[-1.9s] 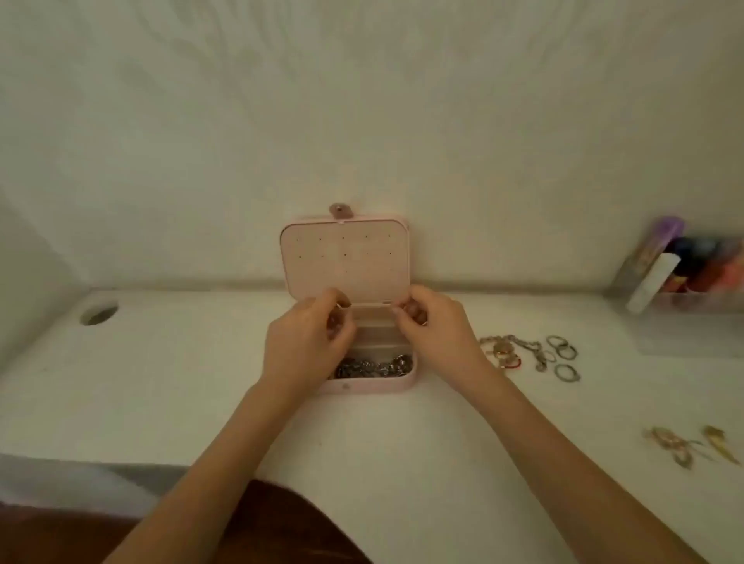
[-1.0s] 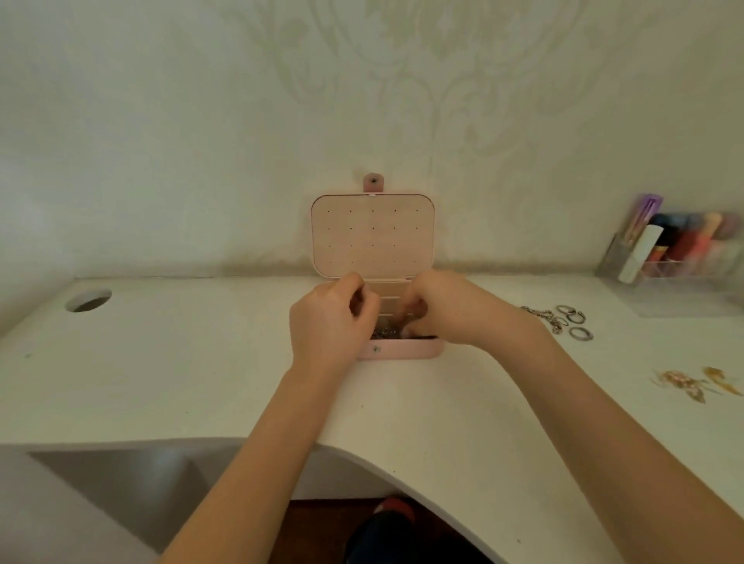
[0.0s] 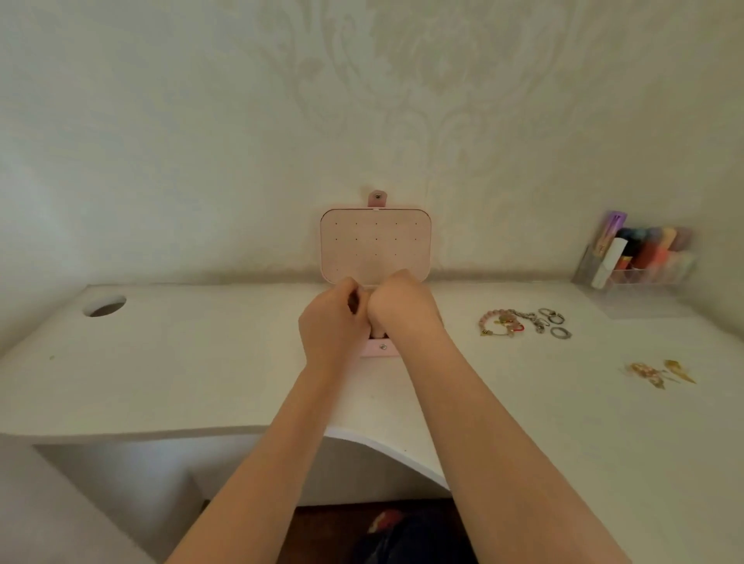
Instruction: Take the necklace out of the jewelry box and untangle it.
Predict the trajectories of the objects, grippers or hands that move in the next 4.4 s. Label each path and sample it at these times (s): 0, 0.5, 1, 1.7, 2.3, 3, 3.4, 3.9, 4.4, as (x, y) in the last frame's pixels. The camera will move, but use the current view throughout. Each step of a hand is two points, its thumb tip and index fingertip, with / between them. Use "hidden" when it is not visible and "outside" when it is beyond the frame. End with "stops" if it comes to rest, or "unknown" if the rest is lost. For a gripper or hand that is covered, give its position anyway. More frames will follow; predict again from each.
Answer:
tangled bunch of silver necklaces: (392, 323) (403, 313) (463, 275) (510, 402) (517, 402) (515, 399) (520, 402) (534, 388) (537, 395)
left hand: (358, 296)/(356, 309) (358, 287)/(358, 306) (446, 314)/(466, 318) (481, 379)/(501, 376) (499, 405)/(481, 408) (520, 434)/(515, 389) (545, 429)/(538, 376) (543, 415)/(526, 406) (557, 362)/(549, 343)
right hand: (374, 309)/(395, 296) (403, 303)/(410, 284) (466, 250)/(477, 230) (529, 374)/(519, 357) (573, 383)/(526, 374) (568, 389)/(519, 350) (535, 375)/(516, 359) (550, 361)/(547, 339) (564, 348)/(566, 334)

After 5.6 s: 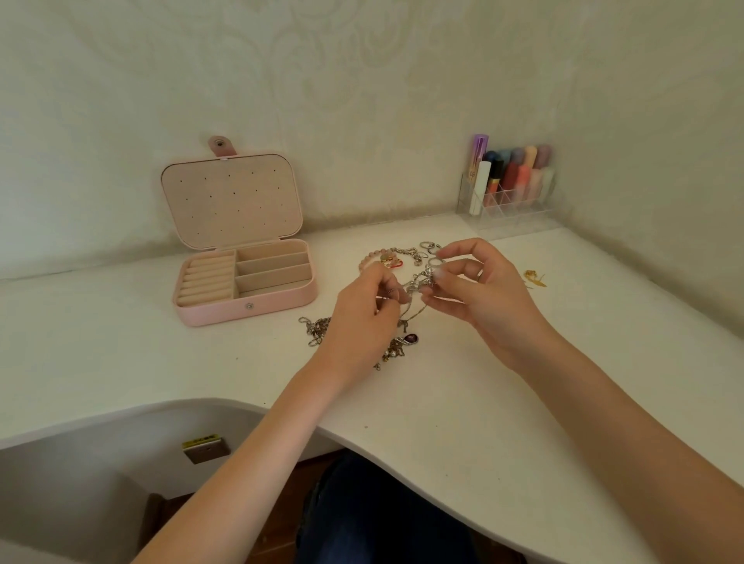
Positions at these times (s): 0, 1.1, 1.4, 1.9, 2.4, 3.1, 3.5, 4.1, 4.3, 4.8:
tangled bunch of silver necklaces: (401, 320) (401, 328) (400, 326) (397, 324) (403, 327) (418, 318) (430, 310) (401, 329) stops
left hand: (384, 302)/(399, 296) (417, 278)/(420, 289) (410, 282)/(419, 290) (413, 277)/(421, 285) (423, 295)/(406, 297) (396, 312)/(384, 313) (414, 317)/(415, 295) (412, 274)/(421, 271) (410, 275)/(422, 271) (424, 282)/(431, 296)
right hand: (432, 271)/(435, 256) (410, 290)/(409, 303) (440, 257)/(437, 273) (427, 265)/(427, 281) (435, 252)/(428, 265) (443, 250)/(453, 274) (441, 250)/(437, 273) (442, 248)/(431, 262) (439, 260)/(434, 246) (438, 255)/(435, 244)

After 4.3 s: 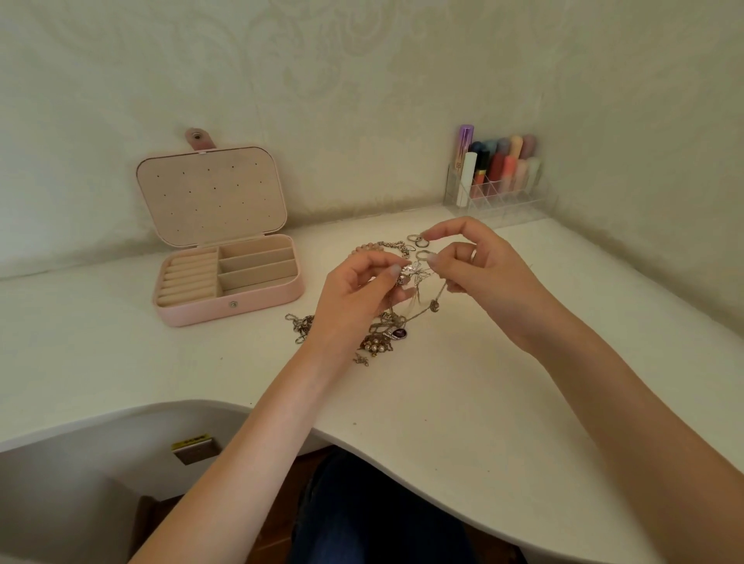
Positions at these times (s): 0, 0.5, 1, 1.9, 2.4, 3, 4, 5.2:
tangled bunch of silver necklaces: (389, 323) (391, 324) (383, 324) (383, 326) (382, 326) (386, 328) (377, 329) (365, 327)
left hand: (397, 268)/(409, 265) (411, 275)/(418, 289) (396, 265)/(405, 283) (395, 268)/(408, 276) (385, 263)/(394, 271) (393, 267)/(400, 280) (380, 260)/(388, 280) (320, 245)/(330, 259)
right hand: (425, 252)/(420, 239) (425, 247)/(421, 236) (418, 273)/(412, 271) (423, 249)/(421, 258) (418, 261)/(415, 272) (413, 257)/(412, 269) (388, 287)/(391, 283) (425, 257)/(426, 269)

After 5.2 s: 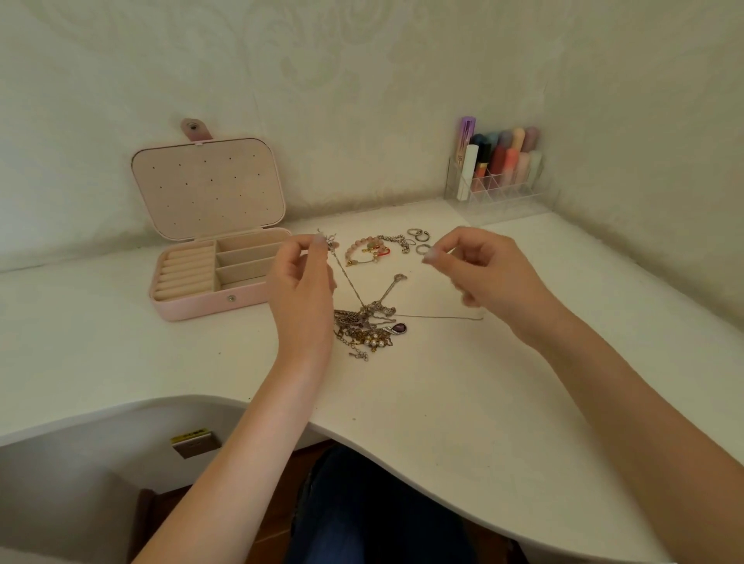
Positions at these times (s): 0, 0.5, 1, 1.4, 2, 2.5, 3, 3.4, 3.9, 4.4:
tangled bunch of silver necklaces: (365, 322) (386, 323) (381, 325) (377, 319) (369, 317) (361, 308) (379, 298) (374, 310) (362, 307) (354, 310)
left hand: (319, 238)/(329, 252) (405, 271)/(399, 261) (372, 264)/(368, 271) (309, 238)/(326, 257) (253, 211)/(341, 239) (316, 239)/(321, 255) (381, 265)/(364, 278) (397, 279)/(395, 279) (342, 262)/(342, 260) (293, 232)/(290, 231)
right hand: (426, 251)/(427, 263) (405, 263)/(401, 254) (448, 221)/(448, 232) (462, 202)/(463, 214) (442, 155)/(442, 166) (424, 126)/(425, 138) (367, 106)/(369, 122) (359, 80)/(361, 97) (446, 87)/(450, 101) (414, 182)/(416, 193)

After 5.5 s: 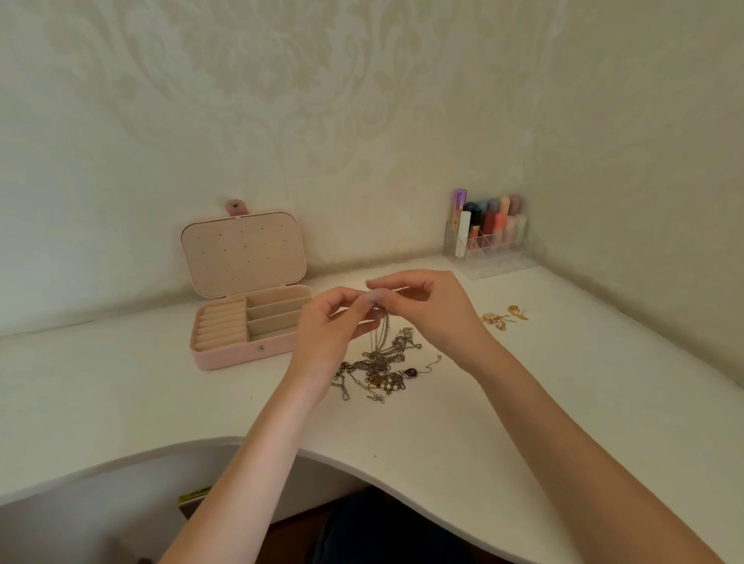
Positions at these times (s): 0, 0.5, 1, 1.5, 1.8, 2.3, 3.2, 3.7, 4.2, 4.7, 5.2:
left hand: (370, 294)/(378, 299) (381, 303)/(388, 311) (383, 333)/(377, 332) (410, 303)/(404, 289) (395, 305)/(399, 306) (397, 296)/(398, 306) (384, 301)/(388, 307) (383, 306)/(384, 313) (376, 295)/(377, 299) (383, 297)/(379, 291) (380, 296)/(381, 289)
right hand: (375, 292)/(370, 283) (380, 307)/(379, 301) (400, 292)/(391, 281) (399, 288)/(395, 272) (400, 289)/(392, 270) (400, 294)/(386, 275) (391, 298)/(391, 300) (389, 299)/(389, 294) (388, 301)/(388, 301) (385, 298)/(385, 300) (381, 297)/(381, 301)

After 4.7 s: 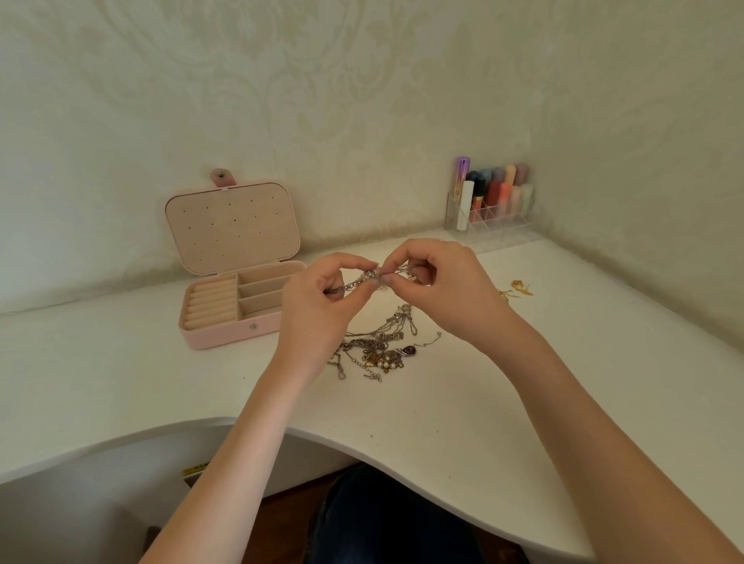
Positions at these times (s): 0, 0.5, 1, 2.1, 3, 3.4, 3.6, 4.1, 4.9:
left hand: (379, 272)/(375, 266) (376, 271)/(377, 264) (381, 273)/(386, 259) (318, 312)/(327, 307) (403, 260)/(400, 255) (383, 259)/(388, 255) (384, 259)/(396, 257) (359, 254)/(370, 259) (331, 315)/(336, 296)
right hand: (381, 274)/(382, 275) (377, 272)/(377, 276) (379, 262)/(374, 268) (531, 208)/(524, 211) (400, 249)/(397, 259) (410, 238)/(399, 252) (389, 254)/(390, 254) (416, 238)/(414, 243) (465, 210)/(460, 215)

